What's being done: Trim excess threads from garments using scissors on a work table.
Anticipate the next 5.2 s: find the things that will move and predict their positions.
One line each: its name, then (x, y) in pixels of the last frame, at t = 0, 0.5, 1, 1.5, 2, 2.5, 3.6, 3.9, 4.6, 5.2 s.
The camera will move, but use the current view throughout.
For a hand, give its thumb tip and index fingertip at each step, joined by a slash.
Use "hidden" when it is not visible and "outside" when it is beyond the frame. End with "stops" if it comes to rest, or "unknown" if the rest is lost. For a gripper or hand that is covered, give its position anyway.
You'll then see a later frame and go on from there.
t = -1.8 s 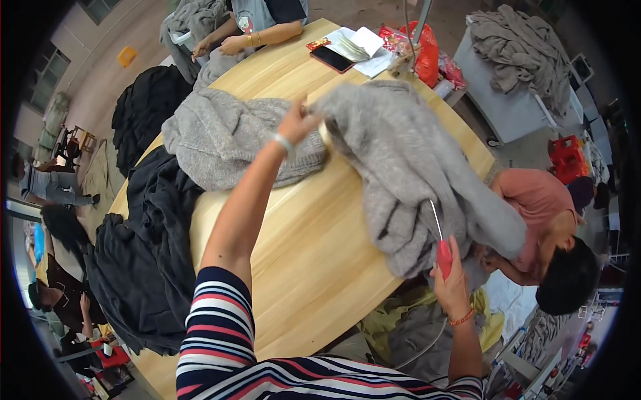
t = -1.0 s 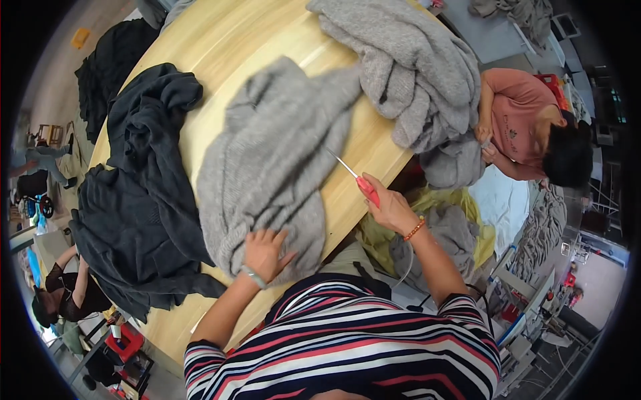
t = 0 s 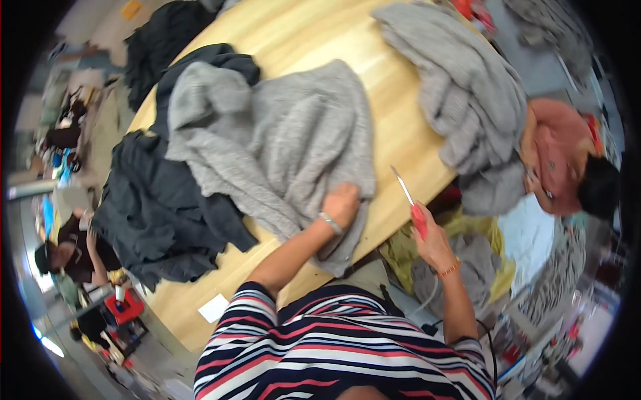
red-handled corded thread trimmer: (417, 216) (419, 208) (393, 213) (390, 231) (397, 231) (381, 233) (386, 208) (355, 197) (341, 143) (372, 245)
gray knit sweater: (280, 150) (287, 137) (282, 136) (284, 138) (287, 137) (278, 141) (280, 161) (277, 175) (324, 174) (306, 181)
left hand: (359, 206)/(356, 186) (323, 175)/(331, 153) (329, 196)/(330, 184) (340, 183)/(331, 157) (318, 154)/(318, 154) (333, 190)/(334, 165) (389, 243)/(393, 231) (226, 185)/(206, 189) (318, 260)/(319, 255) (325, 186)/(315, 160)
right hand: (416, 230)/(420, 204) (418, 222)/(425, 197) (397, 231)/(399, 203) (394, 247)/(393, 223) (398, 246)/(399, 222) (388, 251)/(387, 226) (384, 221)/(384, 198) (359, 213)/(352, 188) (347, 157)/(341, 133) (384, 257)/(374, 235)

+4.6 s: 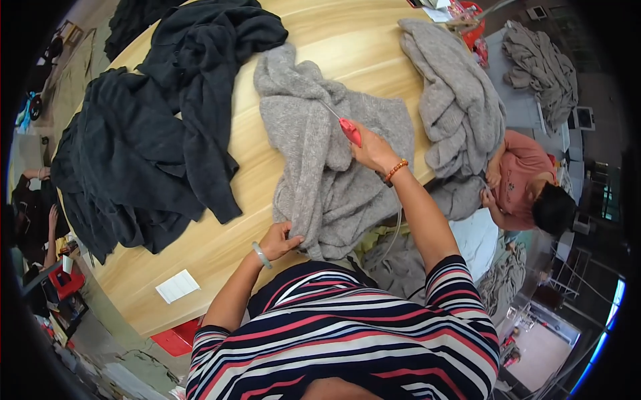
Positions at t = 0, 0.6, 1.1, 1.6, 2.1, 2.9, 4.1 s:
red-handled corded thread trimmer: (349, 129) (367, 228) (357, 205) (352, 196) (374, 199) (350, 203) (350, 201)
gray knit sweater: (325, 155) (334, 152) (334, 143) (331, 141) (325, 146) (324, 141) (332, 131)
left hand: (301, 240)/(301, 236) (317, 167)/(314, 140) (313, 174)/(315, 148) (302, 180)/(306, 154) (272, 183)/(268, 172) (278, 161)/(282, 160) (288, 154)/(291, 159)
right hand: (352, 143)/(350, 120) (378, 240)/(370, 219) (364, 220)/(358, 198) (358, 213)/(354, 187) (366, 215)/(364, 194) (347, 217)/(344, 198) (348, 218)/(346, 198)

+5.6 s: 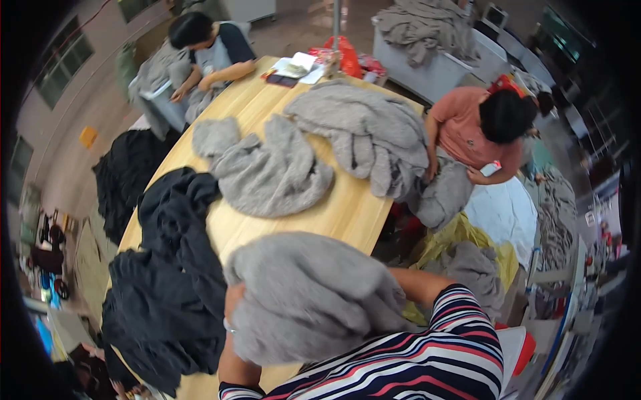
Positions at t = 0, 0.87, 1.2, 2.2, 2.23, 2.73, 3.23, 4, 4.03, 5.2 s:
red-handled corded thread trimmer: hidden (434, 178) (376, 212) (340, 236) (342, 237) (306, 219) (315, 326) (322, 271) (324, 273) (363, 249)
gray knit sweater: (311, 298) (368, 144) (368, 144) (368, 144) (368, 144) (368, 144) (368, 144) (368, 144) (368, 144) hidden
gray knit sweater: (265, 170) (267, 168) (263, 207) (252, 238) (257, 236) (255, 227) (243, 259) (233, 249) (235, 249) (224, 245)
left hand: (276, 299)/(266, 282) (300, 202)/(293, 181) (284, 277)/(282, 258) (139, 271)/(129, 264) (151, 272)/(139, 265) (218, 235)/(212, 230) (162, 278)/(157, 276) (295, 266)/(282, 245) (295, 267)/(283, 245) (241, 270)/(230, 256)
right hand: (328, 260)/(317, 248) (427, 186)/(423, 179) (375, 221)/(367, 209) (344, 248)/(342, 222) (345, 249)/(343, 223) (306, 231)/(307, 220) (324, 329)/(308, 321) (329, 280)/(333, 270) (329, 280)/(334, 271) (362, 260)/(367, 252)

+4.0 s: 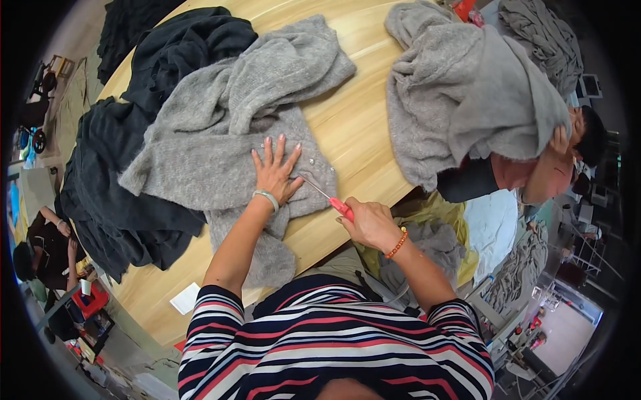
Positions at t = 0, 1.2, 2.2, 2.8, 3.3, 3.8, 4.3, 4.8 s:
red-handled corded thread trimmer: (340, 206) (391, 199) (371, 206) (358, 211) (341, 234) (353, 208) (365, 208) (344, 252)
gray knit sweater: (240, 135) (233, 135) (224, 151) (239, 151) (240, 149) (236, 144) (236, 159) (225, 161)
left hand: (302, 177)/(298, 146) (243, 174)/(235, 151) (259, 158)/(260, 140) (294, 204)/(283, 176) (284, 179)/(289, 172) (291, 171)/(278, 145) (278, 199)/(269, 169) (235, 235)/(229, 219)
right hand: (342, 218)/(351, 208) (385, 211)/(393, 203) (366, 216)/(375, 209) (358, 222)/(366, 214) (347, 244)/(352, 234) (352, 218)/(359, 210) (360, 221)/(367, 210) (344, 269)/(335, 252)

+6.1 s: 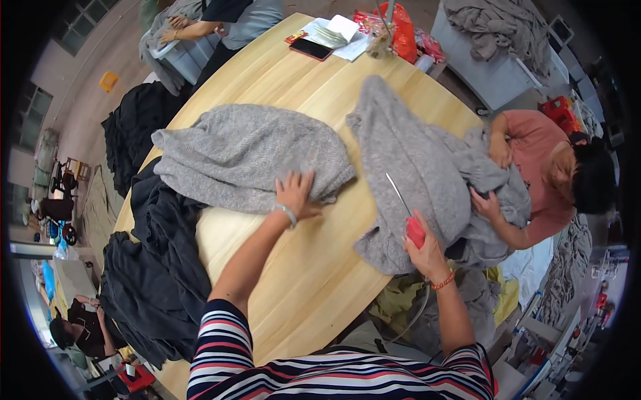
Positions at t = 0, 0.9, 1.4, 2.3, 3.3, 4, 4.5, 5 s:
red-handled corded thread trimmer: (414, 229) (301, 250) (323, 291) (307, 288) (296, 311) (305, 324) (322, 316) (328, 299)
gray knit sweater: (255, 158) (249, 296) (281, 284) (278, 287) (280, 278) (269, 289) (260, 292) (278, 266)
left hand: (316, 198)/(308, 165) (147, 293)/(148, 284) (244, 294)/(239, 279) (250, 271)/(240, 254) (261, 274)/(249, 254) (222, 313)/(226, 308) (178, 244)/(176, 237) (287, 260)/(270, 235)
right hand: (409, 238)/(417, 210) (295, 264)/(296, 237) (320, 300)/(319, 285) (307, 299)/(306, 282) (297, 320)/(302, 308) (301, 338)/(305, 324) (316, 329)/(315, 316) (328, 309)/(337, 299)

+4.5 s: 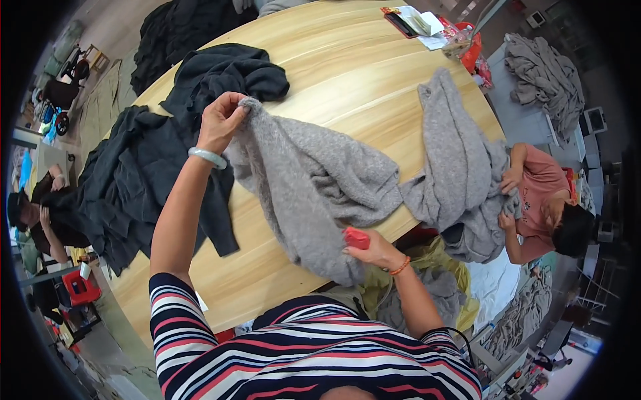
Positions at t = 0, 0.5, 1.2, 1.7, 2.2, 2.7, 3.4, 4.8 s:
red-handled corded thread trimmer: (356, 238) (370, 221) (377, 181) (321, 226) (480, 167) (404, 209) (349, 284) outside
gray knit sweater: (311, 190) (315, 185) (309, 187) (289, 203) (436, 138) (444, 150) stops
left hand: (250, 108)/(250, 101) (328, 179)/(323, 148) (312, 185)/(307, 156) (287, 220)/(276, 206) (429, 133)/(422, 118) (292, 247)/(292, 248) (245, 267)/(243, 272) (255, 252)/(246, 256)
right hand: (348, 249)/(346, 237) (369, 229)/(377, 224) (375, 189)/(383, 187) (335, 232)/(335, 227) (474, 178)/(478, 166) (400, 219)/(406, 213) (340, 295)/(348, 298) outside/(288, 399)

